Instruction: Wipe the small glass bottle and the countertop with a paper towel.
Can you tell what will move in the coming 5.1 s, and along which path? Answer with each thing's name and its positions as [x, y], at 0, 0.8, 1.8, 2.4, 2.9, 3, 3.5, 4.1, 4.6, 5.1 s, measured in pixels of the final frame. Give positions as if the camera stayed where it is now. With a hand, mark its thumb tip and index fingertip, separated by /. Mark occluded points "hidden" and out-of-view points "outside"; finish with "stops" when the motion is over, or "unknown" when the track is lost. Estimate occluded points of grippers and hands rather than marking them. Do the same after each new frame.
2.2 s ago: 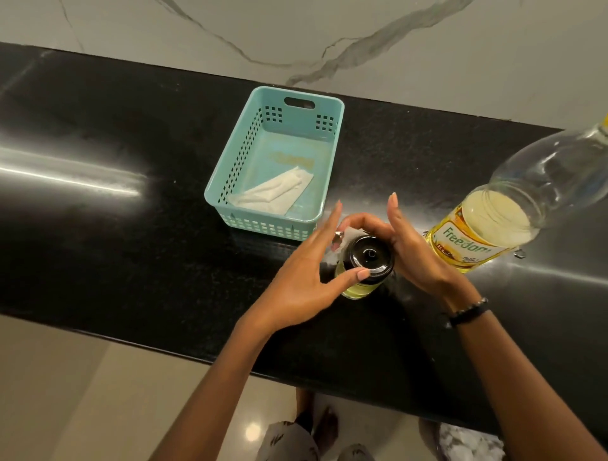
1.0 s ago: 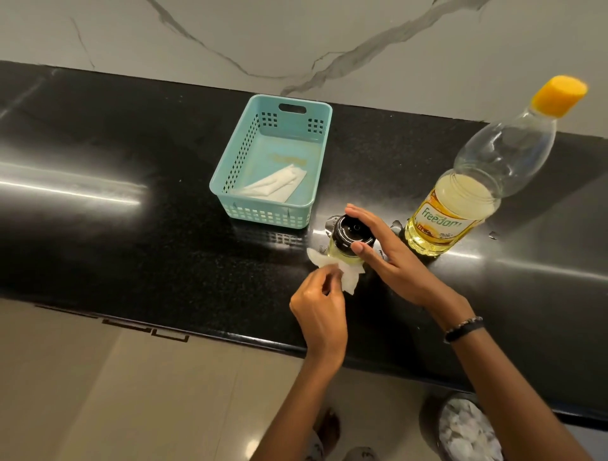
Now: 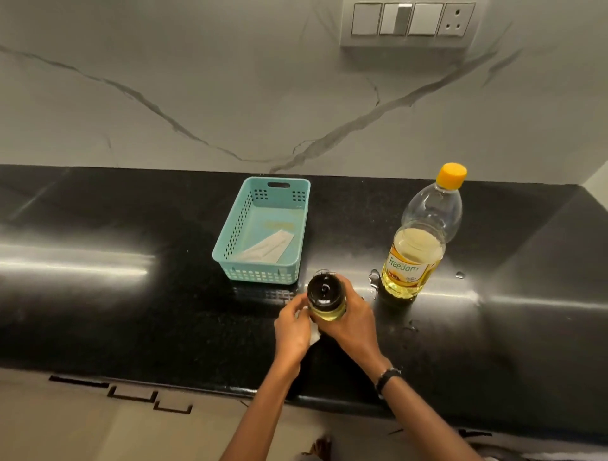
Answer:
small glass oil bottle with black lid: [326, 298] [340, 191] [340, 201] stops
white paper towel: [313, 333] [330, 216] [359, 253] [398, 211] [392, 176] [392, 176] [402, 247] [444, 359] [456, 380] [449, 334]
large plastic oil bottle with yellow cap: [421, 238] [421, 238] [421, 238] [428, 210] [415, 175] stops
left hand: [305, 305]/[316, 292] [328, 195]/[338, 191] [381, 246]/[381, 222] [426, 218]/[416, 190] [415, 179]/[403, 162] [415, 178]/[402, 161] [384, 210]/[402, 215] [326, 328]/[331, 318] [303, 340]/[302, 323] [307, 339]/[304, 323]
right hand: [309, 311]/[327, 276] [324, 197]/[341, 185] [397, 271]/[428, 255] [422, 216]/[444, 195] [411, 182]/[427, 165] [411, 181]/[426, 164] [398, 254]/[397, 241] [443, 373]/[453, 368] [464, 406]/[466, 366] [448, 349]/[455, 319]

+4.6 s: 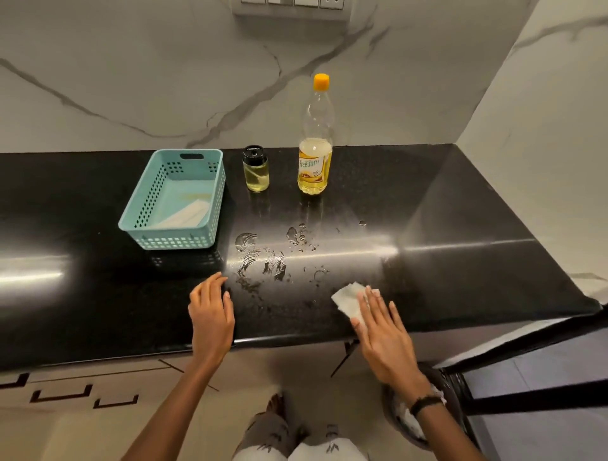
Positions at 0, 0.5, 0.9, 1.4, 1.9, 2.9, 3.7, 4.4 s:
white paper towel: [353, 301] [350, 269] [346, 257] [333, 233] [337, 223] [319, 211] [301, 216] [259, 202]
right hand: [358, 318]/[362, 291] [349, 280]/[355, 257] [346, 266]/[349, 244] [335, 241]/[338, 221] [337, 231]/[338, 211] [319, 220]/[320, 203] [304, 224]/[302, 205] [256, 211]/[257, 194]

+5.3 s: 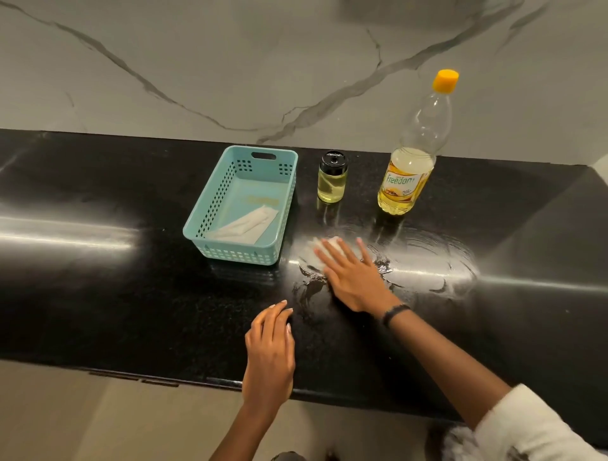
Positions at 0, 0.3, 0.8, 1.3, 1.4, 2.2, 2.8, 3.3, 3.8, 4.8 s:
white paper towel: [329, 252] [363, 224] [391, 245] [408, 270] [422, 256] [420, 261] [419, 286] [439, 316] [432, 351] [357, 328]
right hand: [325, 268]/[317, 245] [362, 235]/[366, 213] [394, 256]/[394, 231] [413, 289]/[405, 259] [423, 268]/[427, 243] [413, 276]/[419, 249] [413, 302]/[416, 270] [433, 335]/[438, 299] [434, 383]/[433, 344] [364, 358]/[358, 324]

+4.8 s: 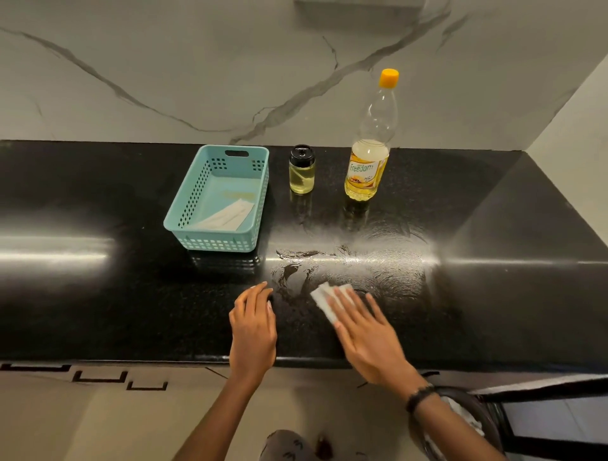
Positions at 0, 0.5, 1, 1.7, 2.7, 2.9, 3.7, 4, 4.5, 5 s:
white paper towel: [331, 298] [302, 280] [282, 256] [279, 298] [282, 305] [275, 338] [360, 334] [380, 321] [304, 329] [396, 329]
left hand: [268, 307]/[269, 296] [268, 307]/[269, 295] [267, 307]/[268, 294] [256, 308]/[263, 290] [235, 316]/[241, 302] [235, 319]/[242, 302] [262, 306]/[270, 291] stops
right hand: [338, 323]/[332, 295] [309, 300]/[299, 272] [285, 272]/[276, 249] [285, 322]/[270, 296] [284, 329]/[276, 295] [278, 367]/[274, 332] [380, 345]/[360, 327] [388, 323]/[389, 303] [296, 355]/[295, 321] [397, 349]/[393, 317]

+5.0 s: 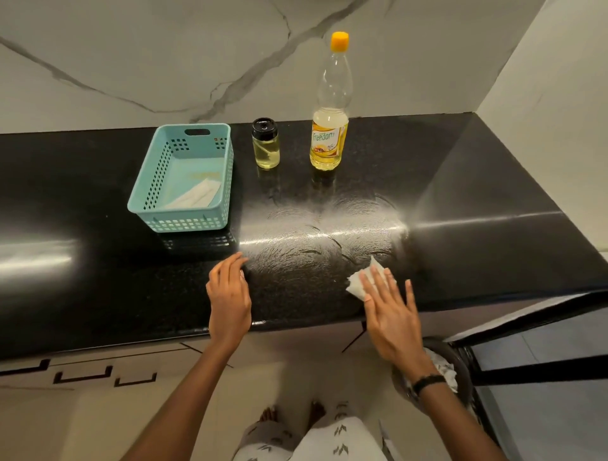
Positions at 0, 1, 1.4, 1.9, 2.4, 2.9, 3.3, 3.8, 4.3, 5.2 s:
white paper towel: [367, 281] [329, 182] [257, 187] [292, 191] [314, 204] [277, 229] [351, 233] [251, 265] [355, 252] [328, 273]
left hand: [242, 275]/[247, 263] [245, 274]/[246, 263] [245, 273]/[248, 261] [245, 275]/[249, 264] [245, 276]/[248, 263] [243, 277]/[245, 263] [243, 280]/[245, 264] [229, 273]/[235, 255] [199, 303]/[202, 284] [204, 318]/[210, 298]
right hand: [369, 298]/[364, 271] [321, 189]/[332, 173] [253, 195]/[254, 175] [286, 199]/[283, 182] [306, 211]/[312, 190] [272, 242]/[260, 224] [341, 240]/[348, 217] [251, 280]/[240, 259] [353, 261]/[356, 236] [326, 290]/[324, 261]

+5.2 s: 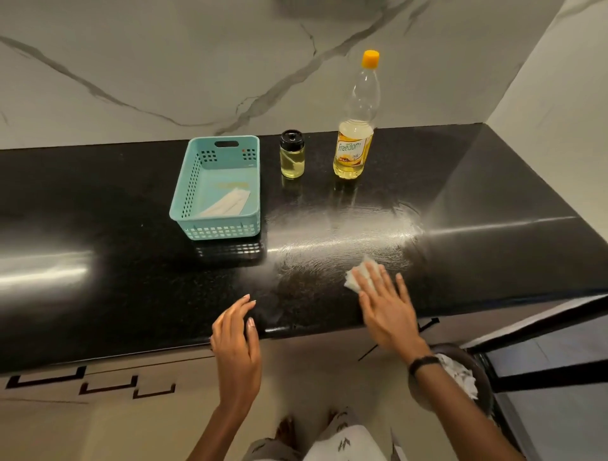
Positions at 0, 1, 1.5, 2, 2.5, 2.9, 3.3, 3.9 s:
white paper towel: [364, 277] [273, 239] [317, 182] [315, 176] [271, 184] [319, 178] [349, 185] [359, 167]
large plastic oil bottle with yellow cap: [357, 121] [357, 121] [357, 121] [357, 121] [357, 121] [357, 121] [357, 121] [351, 106]
left hand: [252, 321]/[255, 302] [242, 276]/[246, 258] [302, 168]/[283, 152] [305, 150]/[288, 141] [304, 143]/[283, 136] [308, 155]/[290, 143] [351, 155]/[311, 139] [368, 100]/[343, 92]
right hand: [364, 293]/[359, 266] [267, 249]/[264, 229] [309, 189]/[311, 174] [310, 184]/[309, 173] [280, 191]/[272, 186] [320, 188]/[316, 173] [337, 196]/[338, 177] [356, 172]/[353, 161]

